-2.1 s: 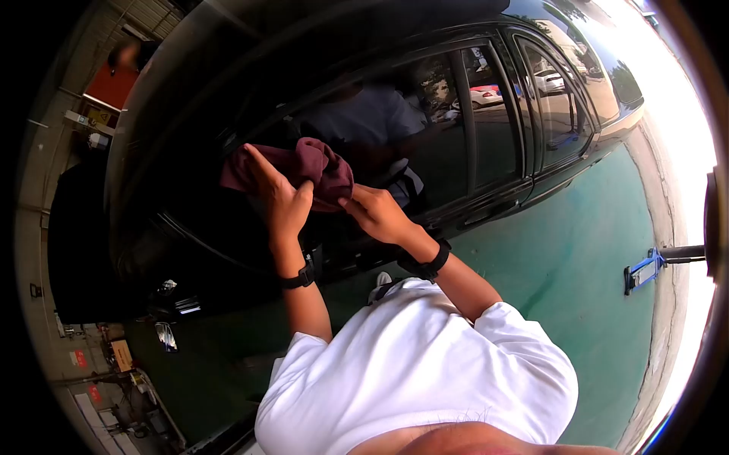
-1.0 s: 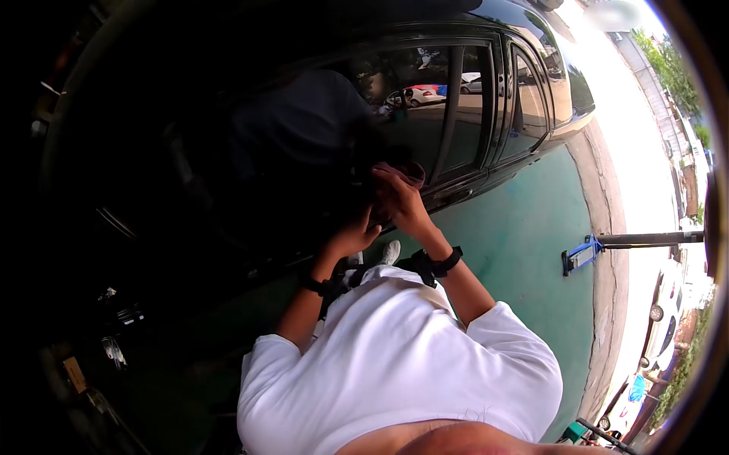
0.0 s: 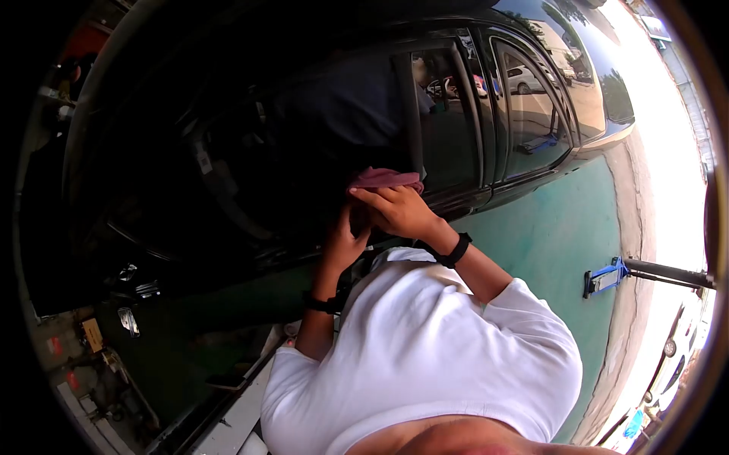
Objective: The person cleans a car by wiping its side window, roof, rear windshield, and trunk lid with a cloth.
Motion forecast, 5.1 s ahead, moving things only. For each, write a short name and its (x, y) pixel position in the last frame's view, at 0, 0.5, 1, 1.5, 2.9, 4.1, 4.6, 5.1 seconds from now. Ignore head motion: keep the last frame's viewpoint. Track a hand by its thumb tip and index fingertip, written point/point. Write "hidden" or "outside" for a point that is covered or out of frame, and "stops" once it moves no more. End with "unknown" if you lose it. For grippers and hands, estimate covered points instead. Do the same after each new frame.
maroon cleaning cloth: (385, 184) (473, 126) (539, 33) outside (565, 89) (582, 109) (579, 89) (584, 117)
left hand: (368, 225)/(357, 201) (407, 152)/(408, 134) (260, 101)/(224, 70) (266, 93)/(219, 66) (478, 52)/(470, 23) (529, 15)/outside (536, 12)/outside (540, 11)/outside
right hand: (372, 207)/(354, 184) (450, 160)/(470, 124) (529, 88)/(519, 42) (468, 9)/outside (572, 63)/(579, 42) (585, 110)/(588, 87) (547, 95)/(566, 59) (586, 101)/(596, 85)

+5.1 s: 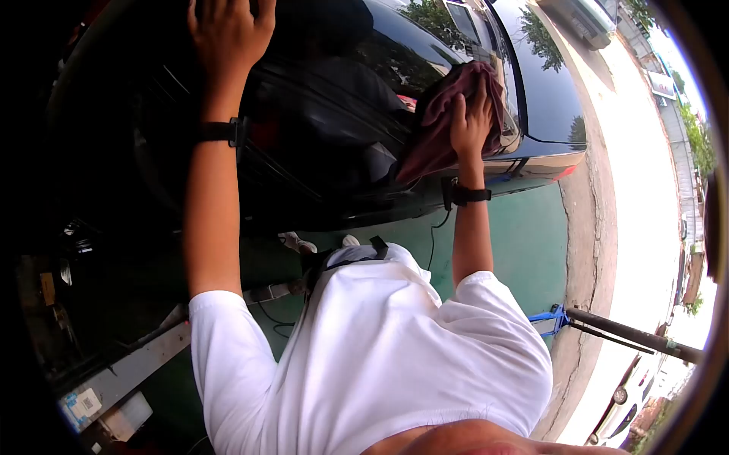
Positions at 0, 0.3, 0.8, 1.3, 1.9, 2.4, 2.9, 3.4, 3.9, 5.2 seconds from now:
maroon cleaning cloth: (453, 117) (487, 148) (453, 121) (492, 153) (456, 120) (494, 134) (448, 73) outside (120, 17) outside
left hand: outside outside outside outside outside (197, 28)/outside (77, 86)/(76, 82) (65, 109)/(67, 101) (65, 110)/(63, 103) unknown
right hand: (457, 95)/(483, 76) (500, 128)/(517, 120) (438, 120)/(460, 105) (497, 140)/(511, 133) (463, 105)/(479, 91) (500, 104)/(504, 98) (454, 24)/(447, 15) unknown

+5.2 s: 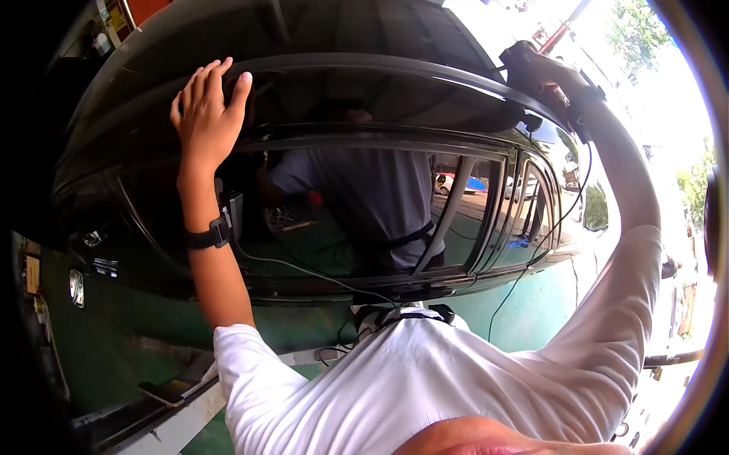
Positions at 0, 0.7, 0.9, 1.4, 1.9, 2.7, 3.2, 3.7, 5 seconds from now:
maroon cleaning cloth: (533, 75) (388, 0) (477, 35) (552, 105) (466, 73) (571, 191) (572, 158) (581, 202) (574, 255)
right hand: (509, 62)/(505, 51) (360, 15)/(382, 9) (459, 30)/(479, 41) (541, 85)/(546, 91) (474, 82)/(473, 59) (581, 173)/(583, 169) (574, 165)/(581, 148) (583, 206)/(583, 196) (570, 245)/(565, 236)

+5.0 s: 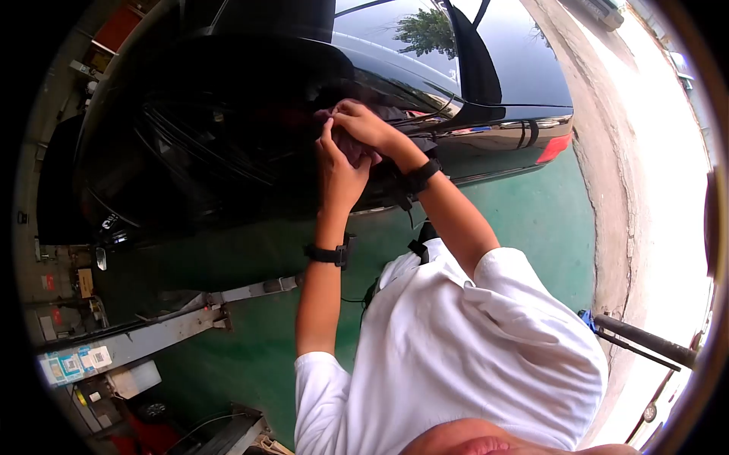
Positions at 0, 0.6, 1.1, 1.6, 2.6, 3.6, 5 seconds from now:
maroon cleaning cloth: (351, 136) (468, 122) (520, 100) (509, 104) (559, 80) (552, 85) (508, 61)
left hand: (368, 158)/(332, 124) (472, 155)/(461, 131) (517, 111)/(501, 98) (519, 125)/(501, 103) unknown
right hand: (334, 123)/(338, 114) (477, 146)/(470, 120) (542, 129)/(539, 101) (517, 117)/(513, 96) (556, 90)/(559, 81) (555, 111)/(547, 94) (511, 72)/(500, 65)

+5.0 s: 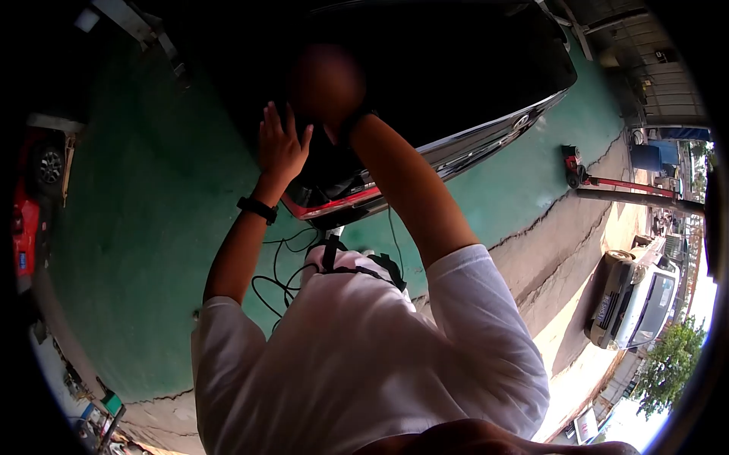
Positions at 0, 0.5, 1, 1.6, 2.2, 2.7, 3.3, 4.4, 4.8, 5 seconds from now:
maroon cleaning cloth: (325, 77) (428, 53) (532, 112) (347, 147) (472, 113) (387, 87) (374, 146) (324, 164) (286, 90) (289, 91)
left hand: (310, 128)/(291, 104) (310, 146)/(275, 135) (307, 145)/(271, 135) (297, 154)/(284, 134) (306, 163)/(289, 138) (306, 166)/(290, 138) (347, 133)/(359, 110) (293, 167)/(296, 132) (257, 105)/(251, 78) (258, 110)/(252, 79)
right hand: (301, 81)/(302, 66) (418, 34)/(418, 29) (524, 114)/(530, 113) (332, 172)/(337, 147) (465, 119)/(476, 106) (380, 104)/(382, 86) (383, 148)/(394, 127) (442, 144)/(450, 123) (572, 293)/(612, 269) (549, 407)/(588, 407)

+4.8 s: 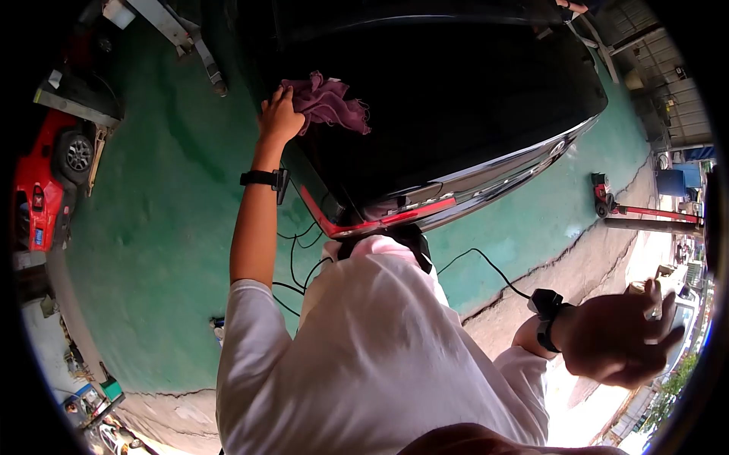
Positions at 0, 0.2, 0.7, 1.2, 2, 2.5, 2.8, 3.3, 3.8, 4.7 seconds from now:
maroon cleaning cloth: (325, 104) (328, 104) (429, 138) (474, 95) (396, 134) (376, 129) (375, 149) (352, 175) (313, 115) (414, 171)
left hand: (295, 115)/(289, 88) (295, 121)/(291, 90) (416, 154)/(402, 110) (468, 111)/(441, 78) (395, 158)/(351, 128) (373, 149)/(333, 121) (365, 169)/(341, 143) (329, 205)/(326, 188) (277, 155)/(274, 131) (268, 46)/(279, 37)
right hand: (617, 323)/(657, 295) (584, 442)/(625, 439) (580, 429)/(587, 376) (614, 387)/(602, 347) (647, 390)/(665, 371) unknown

